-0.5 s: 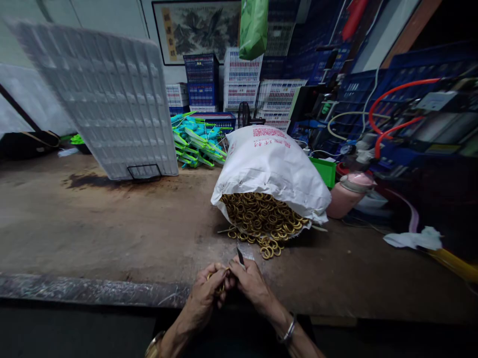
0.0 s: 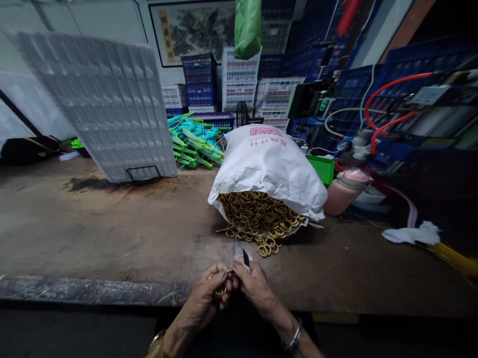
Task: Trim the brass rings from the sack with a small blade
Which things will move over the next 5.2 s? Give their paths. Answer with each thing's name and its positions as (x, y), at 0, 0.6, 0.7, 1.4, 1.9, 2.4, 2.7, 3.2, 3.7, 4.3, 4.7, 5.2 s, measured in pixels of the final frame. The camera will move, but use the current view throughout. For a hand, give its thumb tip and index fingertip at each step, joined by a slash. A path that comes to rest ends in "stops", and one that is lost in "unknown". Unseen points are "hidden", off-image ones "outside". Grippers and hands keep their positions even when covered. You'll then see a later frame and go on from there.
small blade: (246, 261) (245, 273) (243, 272) (235, 249) (227, 235) (234, 247) (231, 244) (232, 249) (233, 256) (233, 257) (236, 255) (237, 253)
handful of brass rings: (220, 289) (222, 274) (222, 273) (216, 285) (203, 284) (201, 281) (201, 281) (202, 274) (208, 269) (210, 268) (211, 268) (211, 275)
left hand: (226, 269)/(227, 279) (231, 261)/(229, 268) (231, 262)/(229, 269) (221, 264)/(226, 275) (210, 263)/(211, 268) (205, 259)/(210, 262) (203, 259)/(209, 261) (212, 257)/(212, 258) (219, 256)/(219, 264) (223, 258)/(222, 270) stops
right hand: (233, 263)/(234, 280) (245, 277)/(234, 269) (246, 279)/(233, 269) (244, 255)/(236, 246) (234, 239)/(232, 235) (233, 248)/(231, 248) (229, 247)/(230, 245) (231, 251)/(229, 249) (224, 253)/(225, 259) (226, 257)/(226, 261) (227, 253)/(229, 262) (228, 251)/(228, 262)

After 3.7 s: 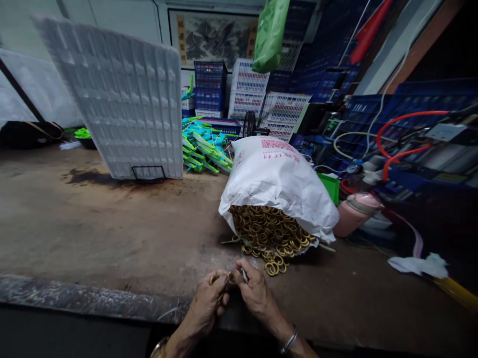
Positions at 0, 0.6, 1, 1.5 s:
left hand: (230, 273)/(228, 281) (234, 275)/(231, 288) (236, 280)/(234, 291) (235, 279)/(233, 288)

